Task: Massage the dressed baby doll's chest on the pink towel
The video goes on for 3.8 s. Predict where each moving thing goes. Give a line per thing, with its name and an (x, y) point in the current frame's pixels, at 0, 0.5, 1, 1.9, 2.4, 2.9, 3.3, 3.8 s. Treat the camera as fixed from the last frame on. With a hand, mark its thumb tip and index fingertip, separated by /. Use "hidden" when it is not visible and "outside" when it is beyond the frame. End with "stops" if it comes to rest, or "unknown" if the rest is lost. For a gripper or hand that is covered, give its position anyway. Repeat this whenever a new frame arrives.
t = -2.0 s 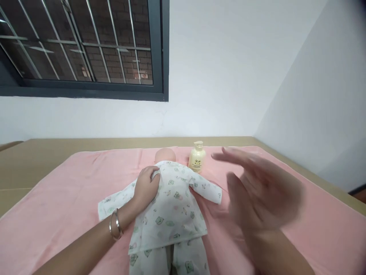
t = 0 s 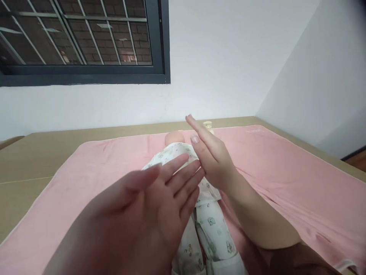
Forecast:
right hand: (192, 134)/(184, 115) (171, 255)/(174, 169) (209, 218)/(188, 167) outside/(162, 194) (173, 270)/(168, 209) unknown

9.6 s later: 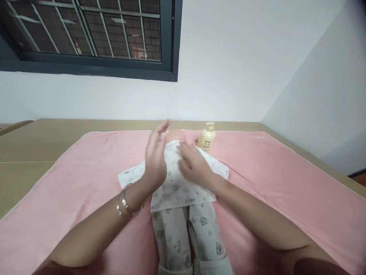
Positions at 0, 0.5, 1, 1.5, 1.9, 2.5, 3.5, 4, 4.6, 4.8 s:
left hand: (161, 132)/(167, 122) (167, 147)/(171, 145) (167, 148)/(171, 148) (165, 150)/(167, 149) (172, 152)/(172, 147) (172, 153)/(174, 153) (170, 150)/(171, 150) (175, 158)/(173, 150) (176, 158)/(175, 151) (173, 155)/(174, 150)
right hand: (180, 160)/(175, 146) (181, 162)/(182, 151) (179, 159)/(181, 149) (177, 159)/(177, 146) (180, 151)/(183, 144) (180, 159)/(181, 151) (178, 156)/(179, 150) (178, 152)/(178, 152) (180, 154)/(182, 146) (178, 158)/(179, 149)

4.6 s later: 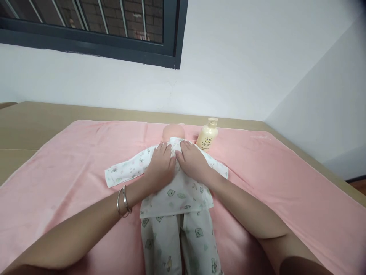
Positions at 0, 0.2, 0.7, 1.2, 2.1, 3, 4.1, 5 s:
left hand: (172, 156)/(172, 147) (170, 153)/(171, 147) (168, 149)/(167, 147) (170, 148)/(169, 142) (170, 153)/(169, 145) (168, 150)/(168, 142) (163, 150)/(167, 144) (163, 150)/(166, 144)
right hand: (177, 152)/(180, 143) (175, 157)/(177, 145) (175, 156)/(176, 148) (175, 150)/(177, 141) (176, 151)/(179, 142) (175, 151)/(177, 141) (170, 160)/(165, 148) (169, 166)/(169, 150)

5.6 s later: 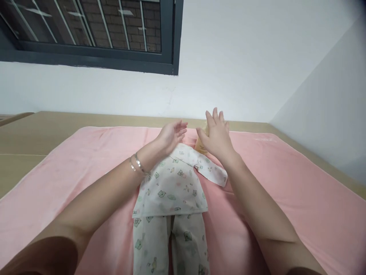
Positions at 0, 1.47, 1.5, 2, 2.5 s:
left hand: (181, 119)/(188, 123) (176, 126)/(184, 125) (174, 126)/(182, 125) (126, 110)/(142, 98) (143, 120)/(160, 112)
right hand: (198, 127)/(203, 111) (199, 129)/(201, 121) (199, 129)/(201, 121) (197, 131)/(199, 120) (159, 138)/(164, 114)

